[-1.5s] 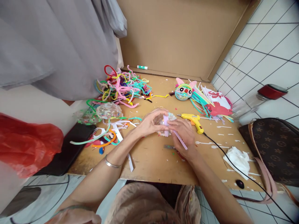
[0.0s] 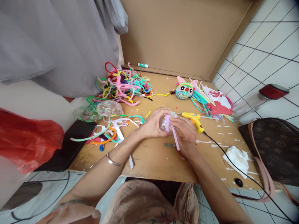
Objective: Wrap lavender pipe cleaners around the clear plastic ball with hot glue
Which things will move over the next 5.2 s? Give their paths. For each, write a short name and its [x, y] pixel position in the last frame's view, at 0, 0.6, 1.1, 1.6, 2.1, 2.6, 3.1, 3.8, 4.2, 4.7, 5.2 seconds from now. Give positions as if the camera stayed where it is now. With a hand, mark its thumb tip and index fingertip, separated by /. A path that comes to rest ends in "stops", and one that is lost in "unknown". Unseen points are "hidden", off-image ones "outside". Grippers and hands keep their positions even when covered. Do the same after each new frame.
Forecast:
clear plastic ball: [168, 123] [167, 122] [167, 122] [168, 123] [166, 119] [162, 115] [161, 115] [164, 120] [166, 121] stops
yellow hot glue gun: [193, 119] [193, 119] [193, 119] [193, 119] [193, 119] [193, 117] [194, 97] [187, 107] stops
lavender pipe cleaner: [173, 130] [178, 126] [178, 127] [178, 127] [167, 120] [161, 113] [160, 114] [161, 117] [163, 119] stops
left hand: [169, 133]/[171, 115] [170, 133]/[171, 115] [170, 133]/[170, 113] [170, 133]/[171, 114] [169, 128]/[165, 110] [166, 118]/[158, 105] [166, 119]/[160, 106] [166, 123]/[162, 109] [169, 126]/[164, 111] stops
right hand: [173, 128]/[169, 125] [174, 126]/[169, 122] [175, 127]/[170, 123] [175, 126]/[170, 122] [177, 123]/[174, 117] [191, 120]/[198, 120] [190, 106]/[198, 103] [188, 114]/[192, 112] [189, 115]/[192, 112] [189, 115]/[192, 113] [189, 116]/[192, 115]

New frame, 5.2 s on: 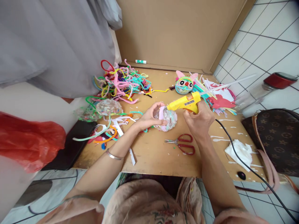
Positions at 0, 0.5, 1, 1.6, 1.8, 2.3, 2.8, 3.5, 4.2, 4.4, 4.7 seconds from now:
yellow hot glue gun: [186, 103] [186, 103] [187, 103] [187, 102] [187, 103] [187, 102] [193, 100] [191, 110] [193, 112] stops
lavender pipe cleaner: [162, 116] [161, 115] [162, 115] [162, 114] [162, 114] [161, 114] [161, 114] [163, 112] [171, 113] stops
right hand: [190, 111]/[192, 109] [190, 110]/[192, 108] [190, 111]/[192, 110] [191, 110]/[193, 111] [190, 111]/[193, 111] [190, 111]/[192, 111] [189, 107]/[194, 107] [188, 109]/[196, 104] [174, 113]/[169, 112] [173, 115]/[169, 114] [173, 115]/[170, 115]

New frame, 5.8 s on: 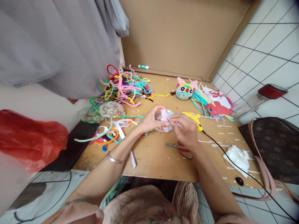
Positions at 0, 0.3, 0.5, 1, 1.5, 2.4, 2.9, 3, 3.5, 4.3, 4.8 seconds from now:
left hand: [169, 125]/[164, 110] [170, 125]/[165, 109] [171, 126]/[165, 107] [170, 126]/[165, 108] [171, 124]/[165, 109] [171, 124]/[168, 112] [172, 129]/[169, 113] [173, 134]/[169, 112] [170, 130]/[169, 112] [172, 134]/[171, 114] [172, 135]/[169, 112]

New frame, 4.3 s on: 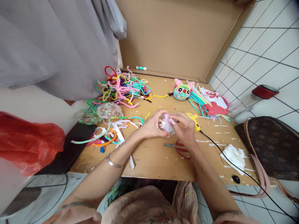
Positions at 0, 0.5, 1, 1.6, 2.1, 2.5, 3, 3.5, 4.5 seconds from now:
yellow hot glue gun: [193, 119] [193, 119] [193, 119] [193, 119] [191, 117] [191, 107] [186, 107] stops
lavender pipe cleaner: [169, 121] [170, 120] [170, 120] [165, 119] stops
left hand: [170, 134]/[168, 114] [170, 135]/[167, 112] [171, 135]/[168, 113] [169, 129]/[164, 112] stops
right hand: [171, 120]/[167, 119] [172, 120]/[170, 119] [172, 119]/[169, 118] [186, 111]/[186, 107] [187, 119]/[194, 119] [190, 112]/[197, 108] [185, 114]/[191, 108] stops

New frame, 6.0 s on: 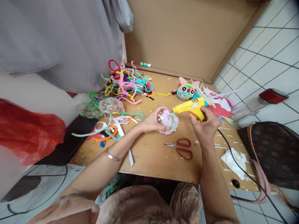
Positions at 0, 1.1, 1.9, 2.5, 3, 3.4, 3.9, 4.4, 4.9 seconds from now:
yellow hot glue gun: [192, 107] [191, 107] [191, 107] [191, 107] [190, 108] [189, 109] [189, 110] [195, 116] [198, 120]
right hand: [190, 115]/[196, 110] [190, 115]/[195, 111] [190, 115]/[196, 110] [190, 115]/[196, 110] [189, 114]/[194, 110] [187, 114]/[193, 111] [187, 115]/[191, 113] [193, 118]/[199, 119] [176, 121]/[178, 110]

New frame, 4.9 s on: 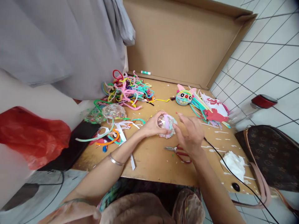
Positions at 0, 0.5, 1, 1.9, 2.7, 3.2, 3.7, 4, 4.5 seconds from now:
right hand: [176, 125]/[177, 115] [177, 121]/[174, 121] [175, 125]/[173, 126] [172, 127]/[170, 128] stops

